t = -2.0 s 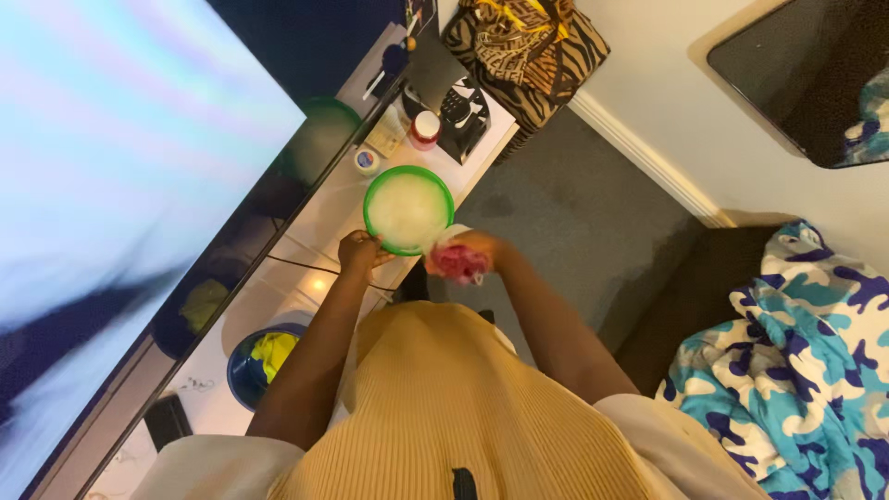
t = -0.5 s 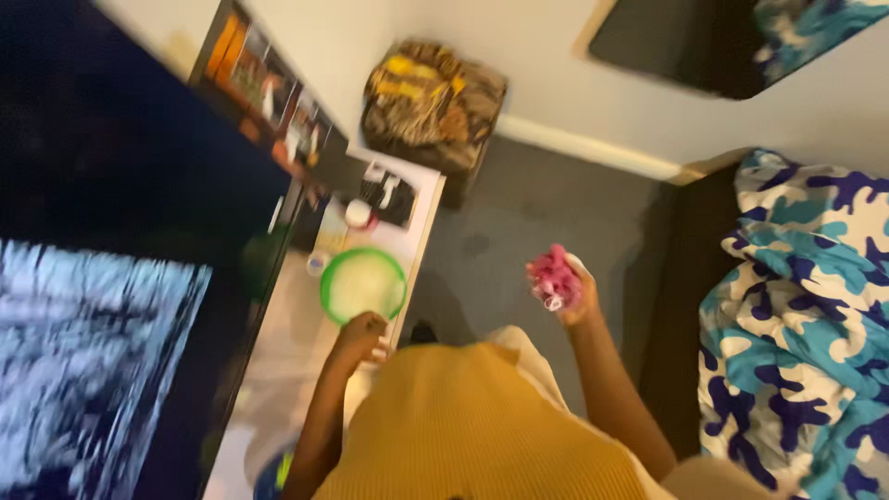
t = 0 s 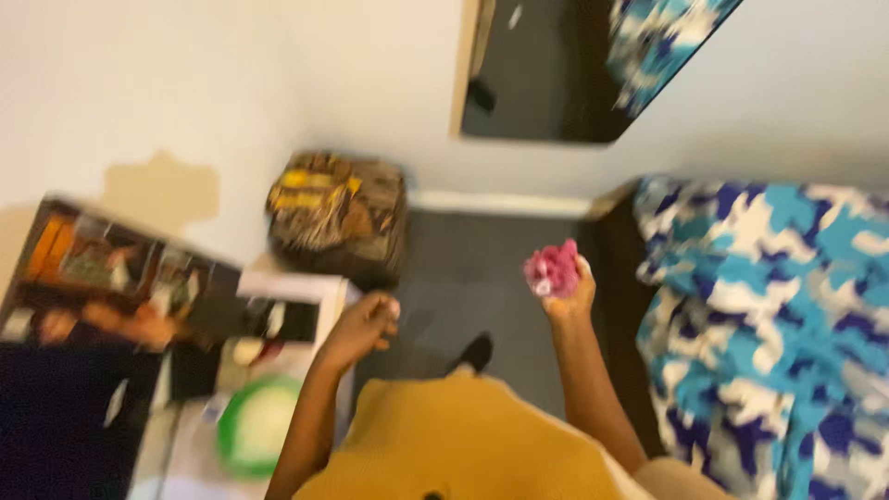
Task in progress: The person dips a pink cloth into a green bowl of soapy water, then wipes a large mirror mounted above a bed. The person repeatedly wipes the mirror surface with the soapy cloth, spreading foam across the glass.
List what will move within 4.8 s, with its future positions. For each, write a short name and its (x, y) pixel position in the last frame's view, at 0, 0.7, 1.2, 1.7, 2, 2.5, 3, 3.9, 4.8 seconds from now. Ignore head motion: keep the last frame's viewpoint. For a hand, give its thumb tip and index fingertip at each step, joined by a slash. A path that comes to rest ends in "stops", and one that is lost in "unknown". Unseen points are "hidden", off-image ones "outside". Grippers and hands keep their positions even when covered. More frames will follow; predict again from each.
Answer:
pink cloth: (553, 269) (584, 36) outside outside outside outside outside outside outside
left hand: (393, 308)/(396, 313) (406, 147)/(409, 156) outside outside outside outside outside outside outside
right hand: (577, 258)/(563, 250) (614, 17)/(602, 22) outside outside outside outside outside outside outside

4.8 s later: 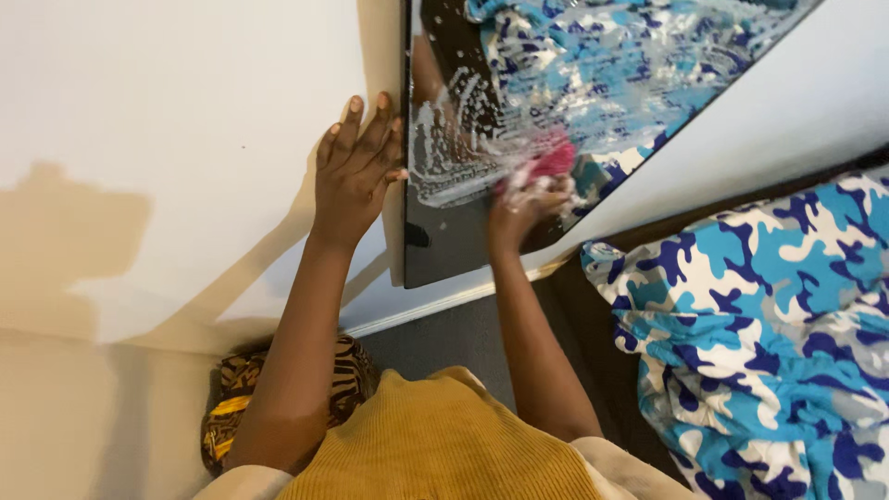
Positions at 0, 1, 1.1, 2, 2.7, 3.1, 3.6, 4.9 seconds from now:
pink cloth: (545, 161) (656, 148) (665, 142) (557, 180) (427, 204) (531, 179) (426, 212) (609, 164)
left hand: (405, 165)/(403, 122) (409, 163)/(383, 133) (413, 161)/(388, 139) (416, 193)/(403, 184) (401, 201)/(405, 188) (403, 198)/(402, 181) (401, 202)/(403, 188) (411, 202)/(395, 193)
right hand: (521, 169)/(565, 173) (647, 146)/(671, 151) (654, 142)/(671, 146) (553, 183)/(569, 174) (424, 215)/(431, 199) (523, 182)/(552, 177) (419, 237)/(423, 213) (572, 183)/(595, 176)

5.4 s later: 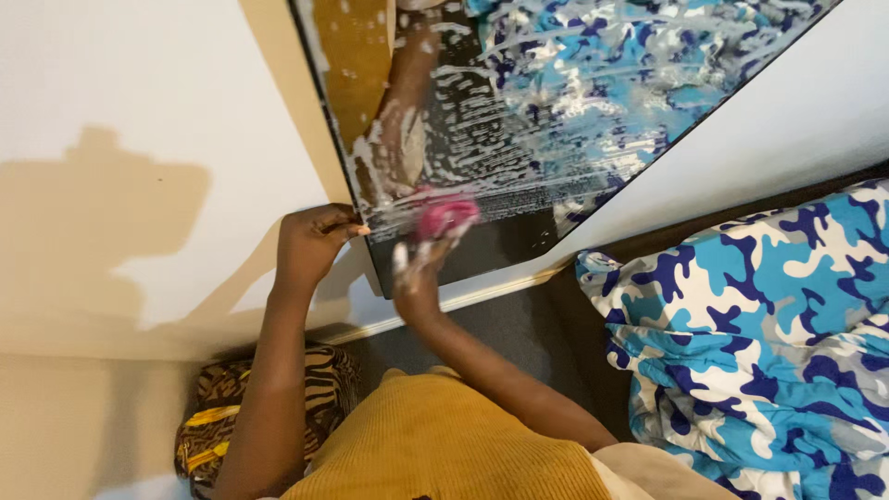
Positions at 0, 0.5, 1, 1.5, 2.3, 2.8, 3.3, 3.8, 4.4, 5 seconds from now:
pink cloth: (444, 218) (383, 229) (381, 226) (449, 219) (613, 181) (634, 180) (617, 180) (472, 200) (507, 210) (382, 234)
left hand: (365, 230)/(356, 220) (346, 226)/(354, 215) (353, 225)/(354, 214) (375, 227)/(356, 225) (374, 224)/(363, 227) (377, 226)/(363, 229) (377, 229)/(361, 225) stops
right hand: (403, 240)/(443, 221) (391, 253)/(373, 236) (375, 252)/(373, 227) (446, 240)/(450, 215) (603, 185)/(642, 178) (614, 181)/(657, 193) (587, 181)/(635, 194) (450, 220)/(497, 197) (492, 217)/(530, 209) (386, 253)/(386, 233)

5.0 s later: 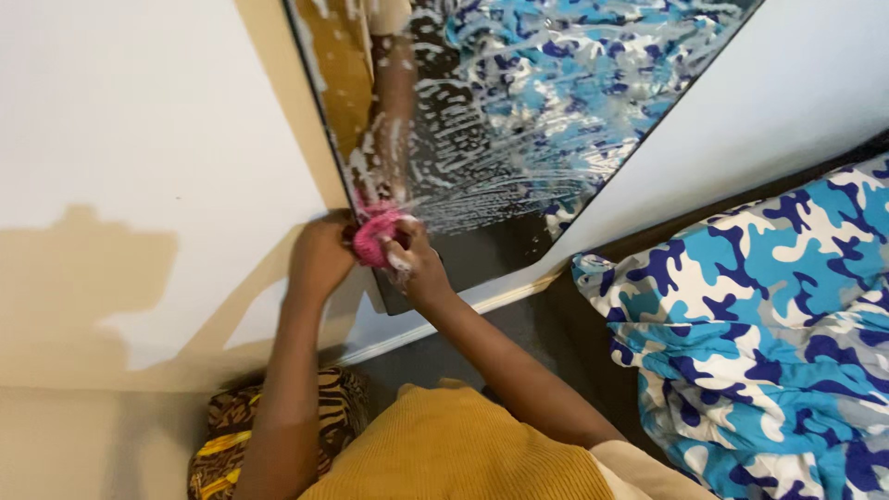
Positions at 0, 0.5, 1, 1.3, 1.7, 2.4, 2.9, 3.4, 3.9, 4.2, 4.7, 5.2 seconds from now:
pink cloth: (378, 237) (537, 194) (637, 151) (606, 184) (562, 198) (388, 252) (368, 247) (370, 231) (394, 218) (511, 167) (642, 130) (525, 150)
left hand: (368, 237)/(359, 230) (377, 236)/(356, 234) (377, 234)/(360, 231) (372, 236)/(363, 225) (374, 237)/(365, 230) (368, 240)/(362, 229) (350, 244)/(358, 226) (351, 248)/(357, 224) (365, 246)/(360, 230) (363, 228)/(350, 222) (356, 180)/(338, 182) (349, 177)/(333, 175)
right hand: (383, 255)/(382, 236) (543, 200)/(553, 188) (630, 156)/(646, 147) (603, 183)/(615, 179) (553, 199)/(567, 189) (397, 269)/(391, 244) (368, 257)/(368, 239) (364, 242)/(367, 224) (401, 237)/(397, 217) (507, 175)/(526, 158) (631, 143)/(658, 122) (480, 183)/(529, 158)

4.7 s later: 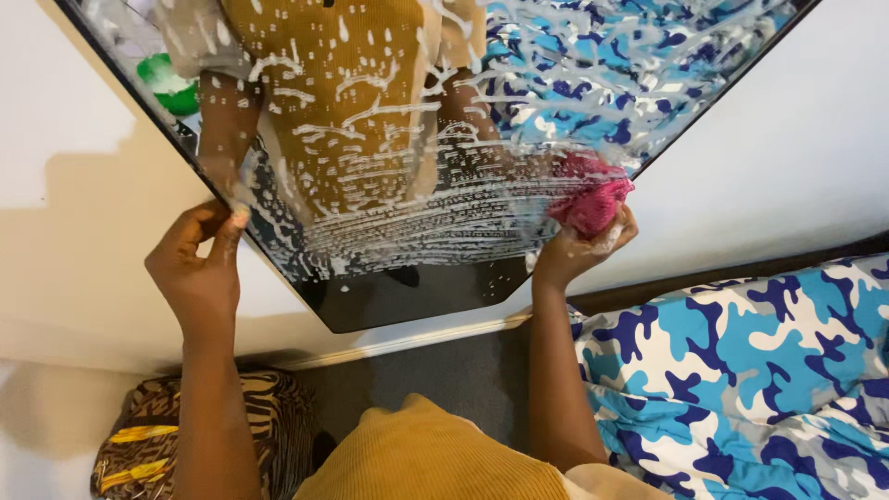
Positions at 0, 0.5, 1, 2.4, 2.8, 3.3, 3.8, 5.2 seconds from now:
pink cloth: (592, 203) (452, 206) (285, 224) (604, 184) (594, 201) (419, 210) (306, 207) (367, 202)
left hand: (244, 212)/(230, 208) (238, 206)/(228, 200) (228, 211)/(230, 193) (258, 220)/(245, 223) (257, 223)/(249, 223) (257, 230)/(246, 213) (249, 233)/(245, 212) (255, 232)/(249, 220)
right hand: (579, 214)/(607, 199) (398, 232)/(454, 215) (255, 268)/(256, 237) (575, 205)/(595, 187) (558, 217)/(590, 206) (383, 239)/(393, 217) (282, 251)/(278, 215) (348, 227)/(341, 193)

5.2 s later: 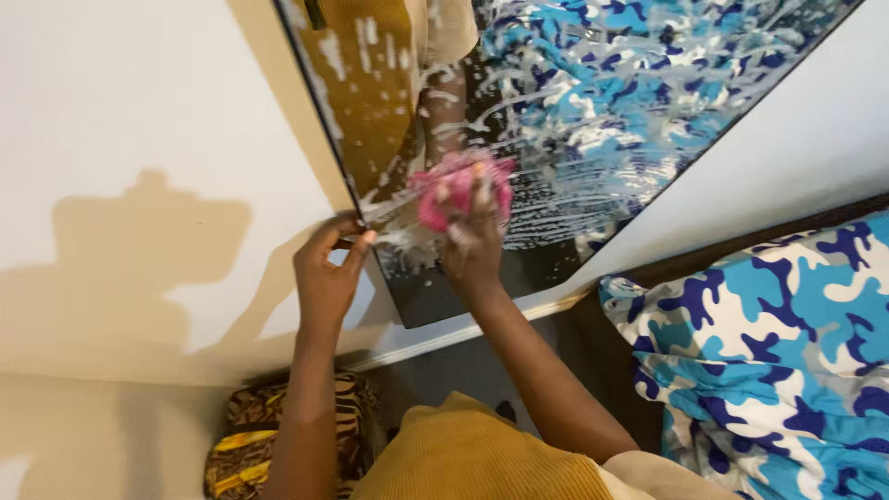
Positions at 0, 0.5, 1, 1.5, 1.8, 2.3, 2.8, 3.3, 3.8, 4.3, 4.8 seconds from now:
pink cloth: (465, 193) (632, 162) (676, 158) (597, 191) (471, 222) (402, 250) (484, 248) (519, 238) (509, 235) (622, 211) (590, 224)
left hand: (372, 232)/(363, 222) (378, 226)/(364, 223) (378, 226)/(364, 226) (378, 230)/(365, 222) (378, 236)/(359, 223) (362, 249)/(359, 224) (375, 251)/(361, 222) (383, 239)/(363, 228) (377, 228)/(366, 234) (373, 241)/(356, 247) (378, 246)/(369, 245)
right hand: (449, 219)/(441, 188) (592, 178)/(631, 157) (647, 179)/(691, 167) (562, 211)/(603, 198) (438, 247)/(438, 228) (374, 283)/(367, 261) (451, 258)/(453, 248) (479, 253)/(504, 231) (486, 250)/(487, 232) (588, 222)/(602, 207) (546, 239)/(563, 225)

